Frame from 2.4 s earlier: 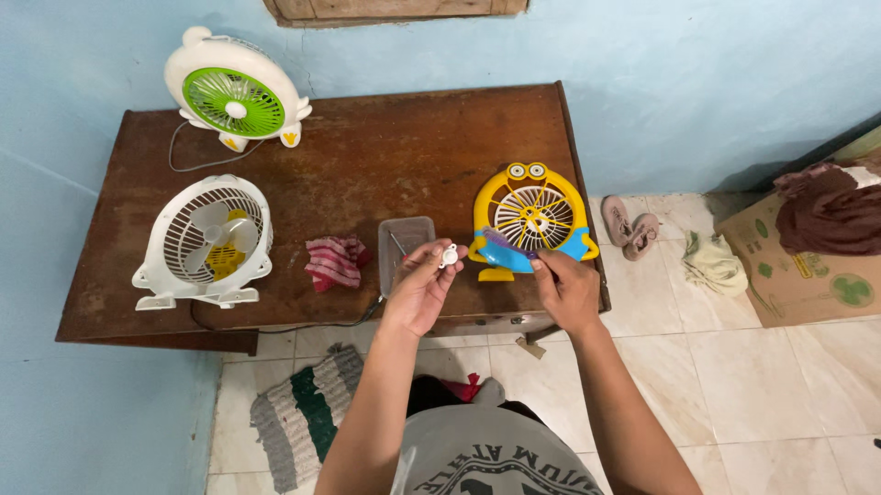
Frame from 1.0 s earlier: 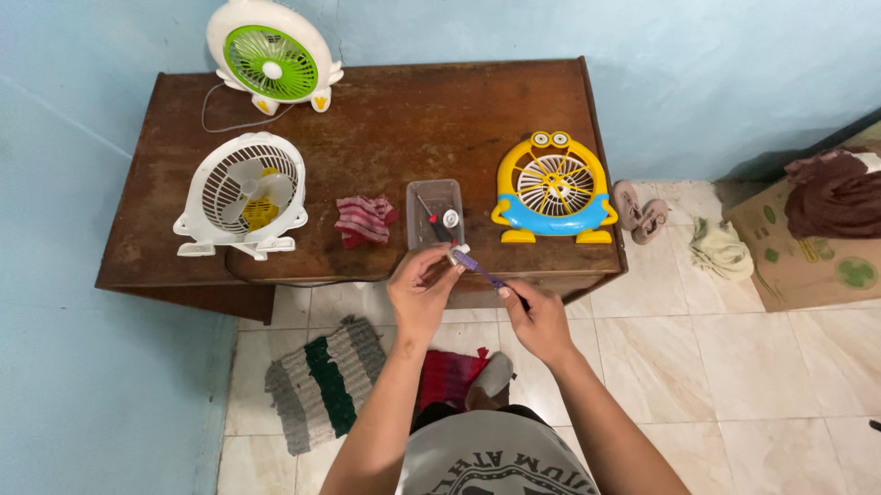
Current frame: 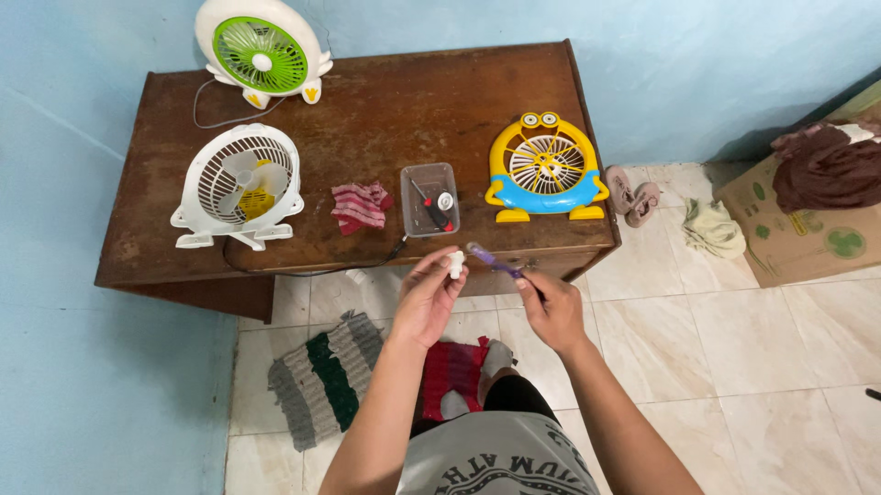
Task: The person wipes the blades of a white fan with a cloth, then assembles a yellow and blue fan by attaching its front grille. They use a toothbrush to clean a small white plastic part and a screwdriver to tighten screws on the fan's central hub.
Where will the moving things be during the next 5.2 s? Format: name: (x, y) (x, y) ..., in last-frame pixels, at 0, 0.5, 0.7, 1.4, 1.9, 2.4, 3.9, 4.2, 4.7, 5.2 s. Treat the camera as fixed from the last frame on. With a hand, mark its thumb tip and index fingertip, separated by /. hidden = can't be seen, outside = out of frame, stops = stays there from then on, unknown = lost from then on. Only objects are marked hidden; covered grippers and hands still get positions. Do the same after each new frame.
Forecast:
small white plastic part: (456, 264) (485, 236) (494, 219) (498, 185) (472, 184) (448, 186) (433, 175) (437, 182) (442, 182) (453, 177)
purple toothbrush: (501, 265) (515, 237) (535, 215) (546, 189) (509, 206) (485, 196) (483, 178) (484, 176) (502, 168) (503, 182)
left hand: (446, 263)/(453, 250) (474, 230)/(478, 221) (482, 217)/(489, 207) (497, 194)/(492, 177) (467, 192)/(469, 180) (439, 185)/(450, 188) (419, 170)/(430, 175) (426, 177)/(438, 184) (430, 175)/(443, 178) (444, 178)/(449, 170)
right hand: (519, 280)/(520, 275) (534, 247)/(536, 238) (555, 230)/(555, 225) (561, 205)/(559, 202) (525, 218)/(523, 217) (507, 206)/(509, 200) (496, 190)/(496, 187) (504, 185)/(507, 183) (524, 179)/(527, 175) (527, 194)/(523, 191)

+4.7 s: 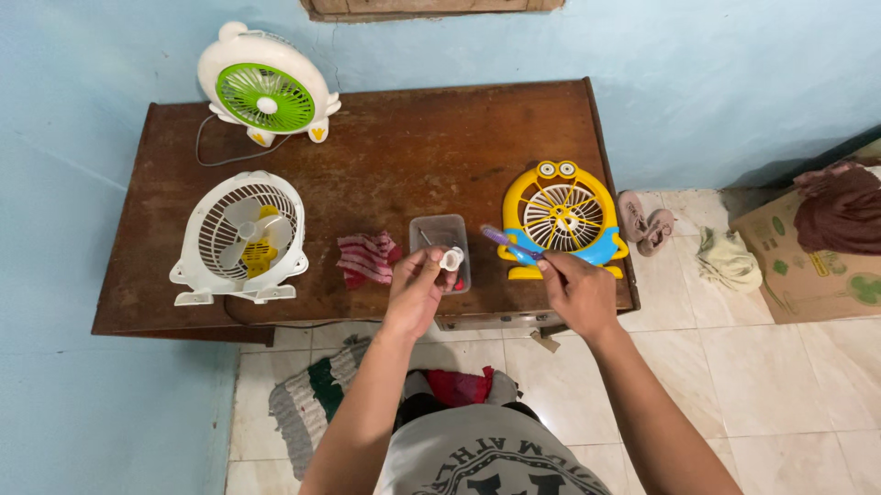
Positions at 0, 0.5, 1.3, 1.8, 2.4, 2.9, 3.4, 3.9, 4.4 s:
small white plastic part: (452, 258) (464, 254) (495, 284) (493, 284) (484, 279) (491, 282) (491, 286) (493, 287) (500, 285)
purple toothbrush: (516, 246) (517, 262) (529, 297) (525, 301) (544, 277) (548, 274) (529, 292) (531, 300) (544, 292)
left hand: (438, 252)/(453, 253) (454, 256)/(459, 245) (496, 277)/(496, 271) (491, 280)/(491, 273) (469, 273)/(481, 274) (476, 273)/(487, 276) (477, 281)/(488, 280) (480, 282)/(492, 280) (489, 273)/(494, 281)
right hand: (541, 261)/(544, 255) (543, 278)/(539, 271) (548, 310)/(550, 314) (545, 313)/(545, 332) (569, 292)/(566, 284) (574, 291)/(573, 283) (553, 307)/(549, 297) (554, 313)/(555, 308) (569, 300)/(569, 291)

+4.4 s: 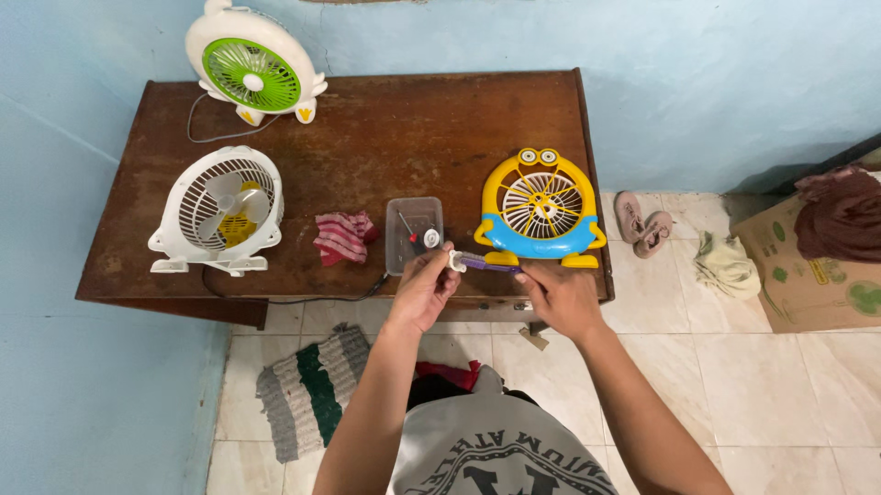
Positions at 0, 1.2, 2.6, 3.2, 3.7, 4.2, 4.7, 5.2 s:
small white plastic part: (456, 261) (414, 222) (387, 219) (350, 221) (340, 225) (349, 230) (344, 224) (361, 228)
purple toothbrush: (496, 268) (452, 260) (443, 237) (377, 239) (368, 241) (385, 252) (380, 258) (377, 278)
left hand: (445, 248)/(450, 257) (410, 224)/(411, 213) (371, 221)/(376, 211) (337, 222)/(340, 220) (329, 223)/(336, 219) (334, 225)/(343, 219) (338, 227)/(341, 216) (354, 233)/(358, 214)
right hand: (519, 277)/(521, 269) (470, 274)/(469, 294) (450, 251)/(453, 253) (390, 255)/(395, 251) (377, 258)/(384, 255) (389, 268)/(398, 268) (386, 279)/(394, 274) (389, 288)/(381, 307)

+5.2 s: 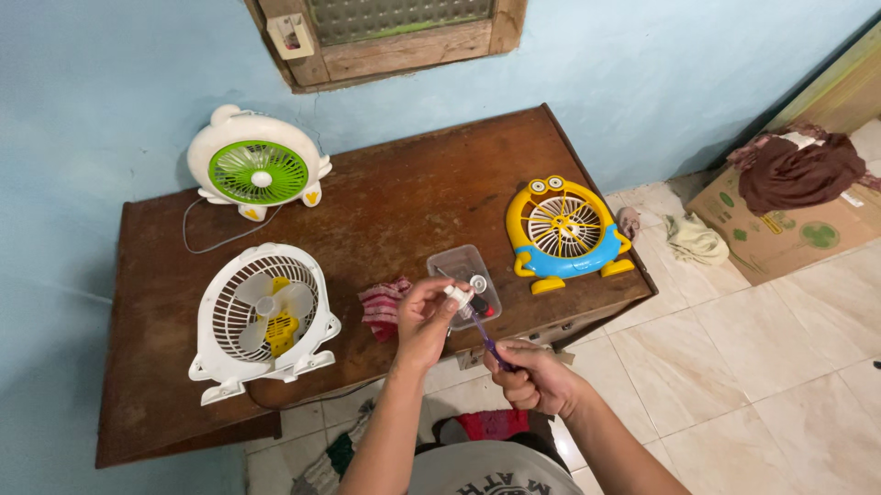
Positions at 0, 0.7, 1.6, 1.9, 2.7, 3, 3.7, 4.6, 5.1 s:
small white plastic part: (460, 294) (513, 276) (525, 268) (525, 270) (547, 271) (551, 275) (554, 297) (539, 282) (542, 287)
purple toothbrush: (486, 340) (534, 323) (554, 286) (565, 274) (572, 277) (580, 273) (573, 294) (576, 277) (560, 287)
left hand: (455, 301)/(452, 282) (507, 281)/(503, 264) (523, 272)/(515, 258) (526, 274)/(516, 258) (553, 280)/(538, 268) (551, 286)/(542, 278) (551, 306)/(537, 299) (528, 287)/(520, 285) (531, 292)/(524, 292)
right hand: (502, 346)/(502, 367) (549, 333)/(549, 353) (579, 299)/(575, 295) (591, 285)/(584, 283) (594, 290)/(589, 289) (602, 287)/(595, 285) (590, 301)/(589, 308) (596, 288)/(590, 287) (582, 297)/(576, 294)

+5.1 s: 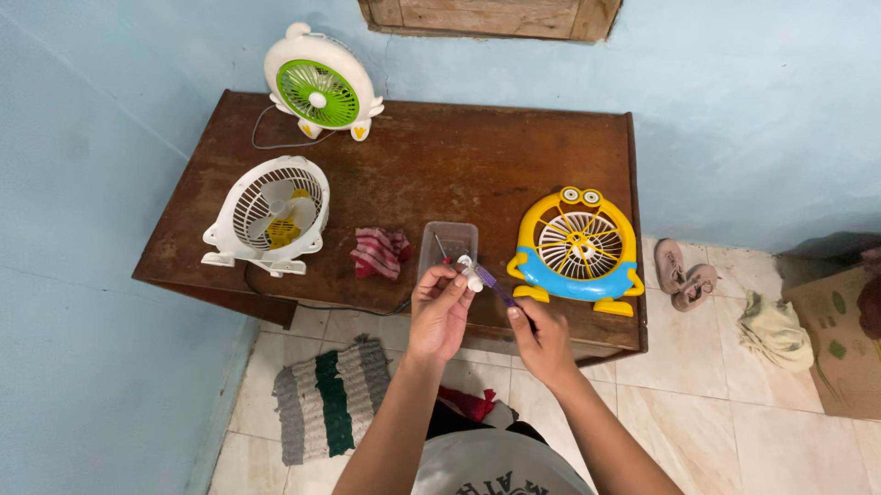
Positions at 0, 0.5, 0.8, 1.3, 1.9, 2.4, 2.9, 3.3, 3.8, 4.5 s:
small white plastic part: (471, 279) (465, 291) (472, 297) (457, 284) (462, 283) (462, 286) (470, 295) (461, 291) (463, 288) (488, 304)
left hand: (457, 280)/(450, 276) (455, 293)/(447, 289) (463, 300)/(456, 295) (442, 284)/(437, 280) (446, 281)/(441, 281) (449, 285)/(440, 282) (458, 293)/(449, 289) (449, 290)/(438, 286) (448, 287)/(442, 283) (477, 294)/(469, 294)
right hand: (514, 308)/(514, 304) (520, 310)/(517, 301) (518, 311)/(517, 308) (515, 310)/(514, 305) (505, 309)/(504, 306) (520, 306)/(518, 309) (515, 312)/(514, 316) (517, 321)/(514, 322) (506, 322)/(506, 316) (495, 308)/(497, 296)

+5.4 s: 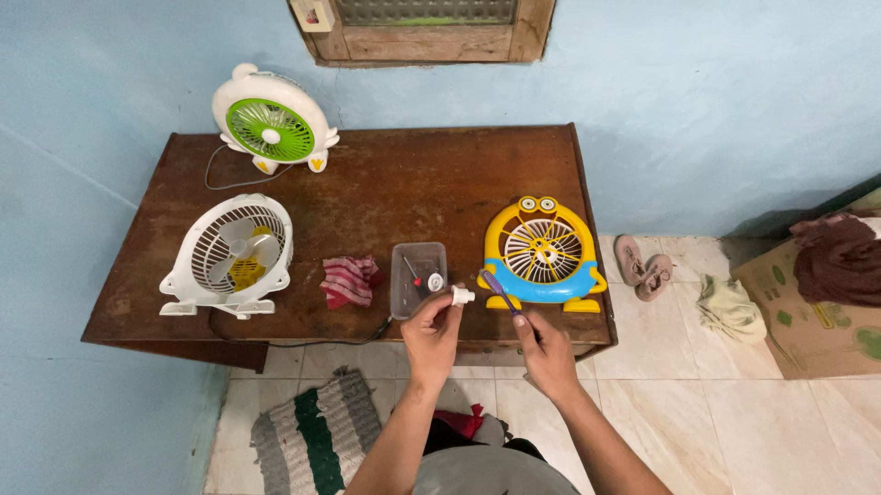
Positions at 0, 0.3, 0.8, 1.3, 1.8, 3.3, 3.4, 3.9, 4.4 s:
small white plastic part: (461, 296) (459, 295) (405, 312) (376, 327) (395, 357) outside outside outside outside
purple toothbrush: (507, 298) (494, 306) (463, 320) (421, 337) (422, 366) outside outside outside outside
left hand: (459, 302)/(458, 292) (460, 305)/(457, 295) (389, 309)/(402, 314) (364, 320)/(372, 325) (384, 344)/(392, 348) outside outside outside outside
right hand: (516, 317)/(519, 329) (510, 326)/(512, 335) (474, 334)/(479, 349) (431, 355)/(440, 366) (427, 386)/(434, 394) outside outside outside outside

